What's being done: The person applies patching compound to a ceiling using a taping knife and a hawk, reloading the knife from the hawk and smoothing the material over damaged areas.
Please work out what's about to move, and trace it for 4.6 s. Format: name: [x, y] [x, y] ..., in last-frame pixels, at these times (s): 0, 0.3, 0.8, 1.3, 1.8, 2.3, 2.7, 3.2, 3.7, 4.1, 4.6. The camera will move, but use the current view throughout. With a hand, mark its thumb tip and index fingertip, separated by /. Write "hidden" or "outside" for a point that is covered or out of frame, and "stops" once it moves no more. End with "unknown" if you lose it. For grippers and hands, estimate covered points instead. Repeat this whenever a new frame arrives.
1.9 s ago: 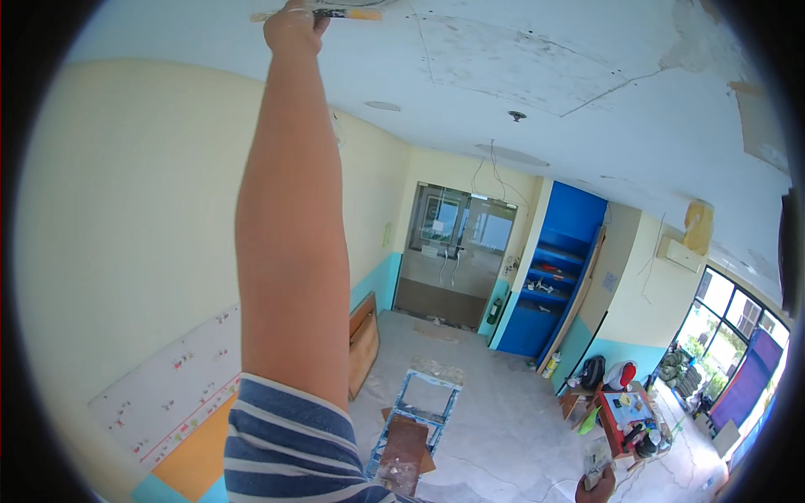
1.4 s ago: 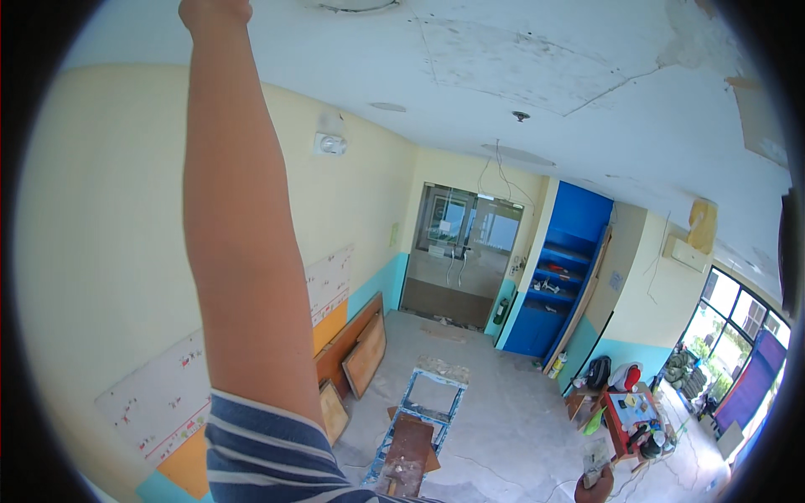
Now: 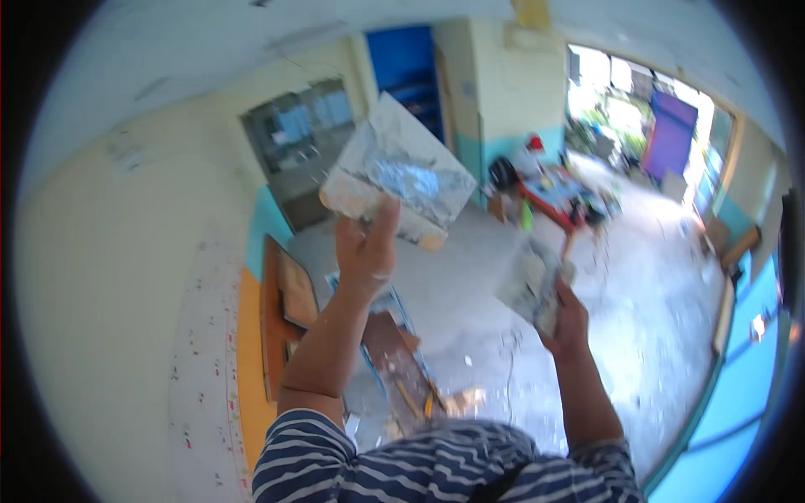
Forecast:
wide taping knife with pale wooden handle: [396, 174] [502, 311] [474, 298] [499, 324] [362, 223] [62, 117] hidden hidden hidden hidden [76, 76]
compound-covered steel scraper (hawk): [533, 284] [544, 304] [555, 290] [531, 304] [493, 292] [539, 276] [559, 267] [577, 269] [570, 264] [572, 259] [563, 256]
left hand: [392, 200]/[387, 187] [487, 332]/[493, 304] [468, 321]/[472, 303] [466, 311]/[492, 308] [326, 231]/[345, 214] [67, 112]/[69, 112] unknown
right hand: [562, 279]/[543, 271] [567, 300]/[552, 293] [580, 289]/[568, 278] [537, 320]/[547, 302] [502, 308]/[503, 294] [546, 291]/[556, 279] [564, 276]/[568, 264] [585, 272]/[582, 255] [578, 267]/[571, 251] [579, 258]/[572, 241] [577, 253]/[568, 236]

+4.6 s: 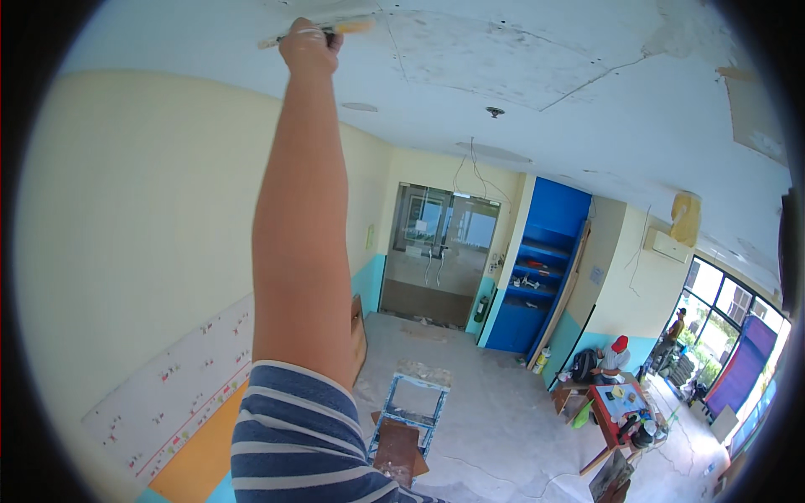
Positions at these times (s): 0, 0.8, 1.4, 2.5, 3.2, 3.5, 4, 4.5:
wide taping knife with pale wooden handle: [322, 30] [195, 2] hidden hidden hidden [420, 8] outside [148, 0]
compound-covered steel scraper (hawk): [610, 477] [622, 480] [620, 483] [609, 483] [610, 495] [610, 493] [606, 490] [601, 483]
left hand: [302, 16]/[313, 16] [171, 6]/[187, 1] outside unknown
right hand: [621, 478]/[624, 462] [632, 476]/[635, 463] [627, 483]/[633, 470] [615, 481]/[623, 468] [614, 488]/[624, 476] [610, 488]/[624, 476] [603, 485]/[618, 473] [605, 482]/[615, 473]

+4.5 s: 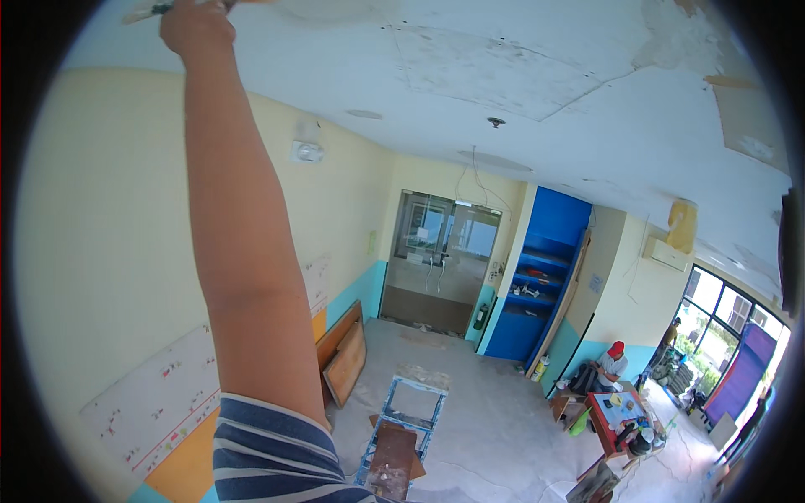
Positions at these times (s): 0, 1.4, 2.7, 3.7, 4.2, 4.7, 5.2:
wide taping knife with pale wooden handle: [179, 6] [316, 44] [335, 29] [588, 382] outside [578, 502] outside
compound-covered steel scraper (hawk): [596, 483] [603, 487] [587, 492] outside outside outside outside
left hand: outside [311, 31]/[312, 31] [332, 14]/[332, 25] [567, 401]/[567, 381] outside outside/[577, 502] outside/[559, 496]
right hand: [600, 481]/[610, 473] [606, 493]/[610, 495] [594, 493]/[600, 481] outside/[602, 501] outside outside outside

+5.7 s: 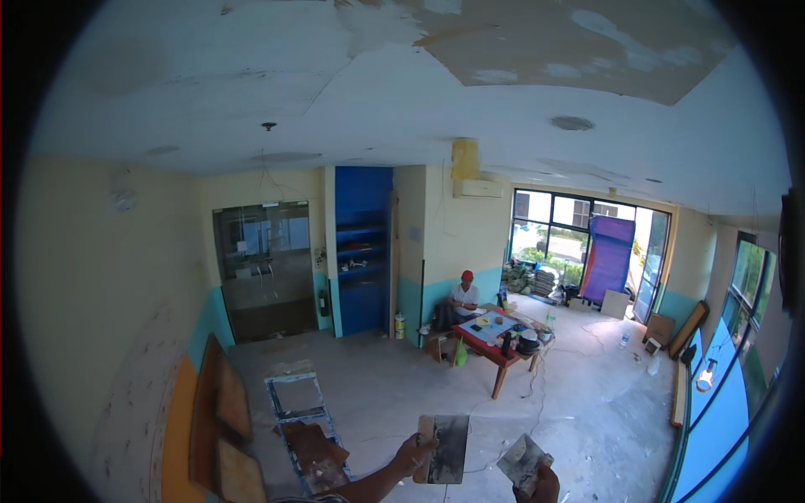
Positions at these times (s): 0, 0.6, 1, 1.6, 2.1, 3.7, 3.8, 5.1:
wide taping knife with pale wooden handle: [441, 449] [422, 442] [404, 442] [427, 442] [435, 444] [352, 165] [346, 151] [363, 79]
compound-covered steel scraper (hawk): [523, 462] [517, 448] [503, 445] [515, 450] [517, 449] [541, 469] [547, 473] hidden
left hand: [438, 439]/[434, 438] [416, 434]/[412, 435] [400, 435]/[397, 434] [423, 436]/[420, 437] [427, 433]/[429, 435] [366, 183]/[363, 179] [363, 161]/[358, 159] [369, 76]/[365, 79]
right hand: [543, 463]/[530, 457] [536, 451]/[528, 444] [520, 448]/[511, 440] [531, 452]/[525, 444] [537, 446]/[526, 437] [538, 481]/[548, 475] [543, 487]/[553, 482] unknown

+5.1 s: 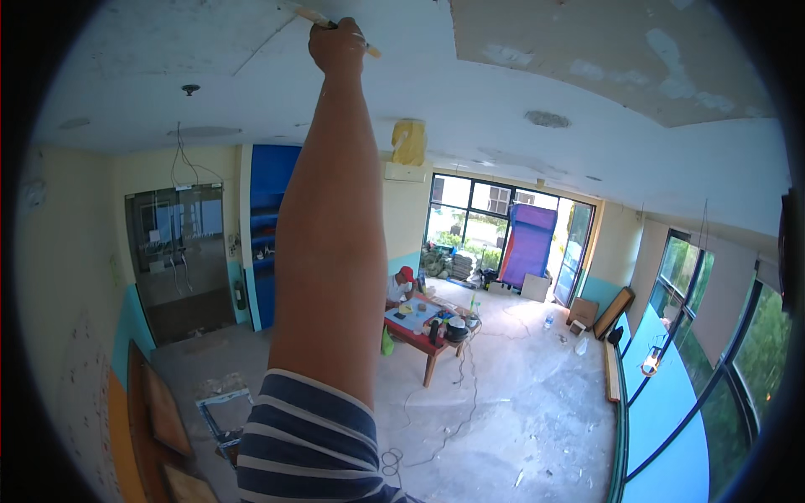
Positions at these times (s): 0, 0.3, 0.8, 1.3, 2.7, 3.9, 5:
wide taping knife with pale wooden handle: [337, 28] [409, 2] outside outside [538, 450] [467, 429] [435, 468]
compound-covered steel scraper (hawk): hidden hidden hidden hidden [570, 454] [501, 460] [534, 445]
left hand: [348, 23]/[338, 28] outside/[416, 0] outside [369, 5]/[365, 9] [520, 464]/[536, 449] [464, 400]/[460, 399] [418, 456]/[421, 466]
right hand: outside outside outside outside [587, 455]/[574, 446] [520, 453]/[503, 448] [543, 456]/[543, 446]

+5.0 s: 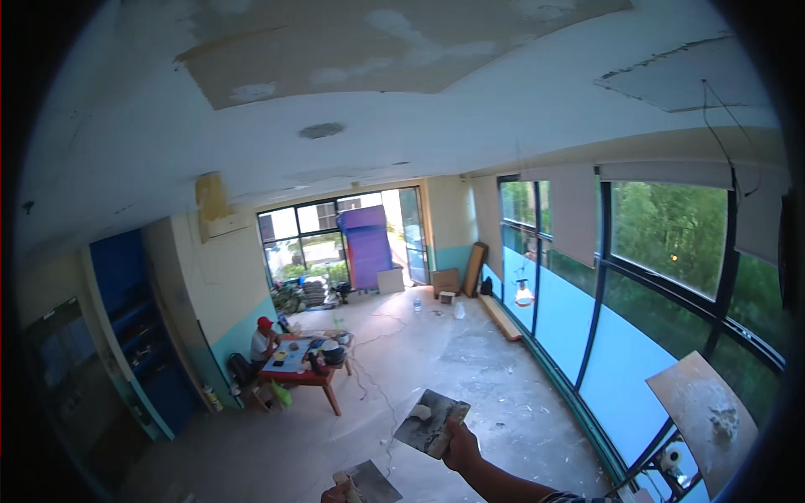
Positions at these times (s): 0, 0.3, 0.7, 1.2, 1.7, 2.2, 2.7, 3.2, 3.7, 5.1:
wide taping knife with pale wooden handle: [367, 484] [386, 476] [408, 469] [409, 464] [398, 479] [376, 475] [319, 481] [273, 477] [151, 424] hidden
compound-covered steel scraper (hawk): [431, 423] [464, 417] [499, 421] [508, 419] [484, 411] [456, 412] [399, 428] [330, 416] [316, 453] [348, 455]
left hand: [344, 482]/[354, 489] [359, 469]/[371, 477] [384, 467]/[395, 474] [398, 464]/[406, 467] [376, 476]/[386, 474] [367, 473]/[363, 472] [323, 493]/[305, 491] [292, 502]/[292, 482] [163, 454]/[142, 450] unknown
right hand: [446, 427]/[440, 419] [476, 424]/[477, 414] [515, 424]/[513, 415] [516, 429]/[518, 418] [503, 413]/[494, 410] [471, 417]/[466, 408] [420, 425]/[407, 415] [346, 429]/[336, 408] [334, 460]/[324, 445] [361, 455]/[353, 441]

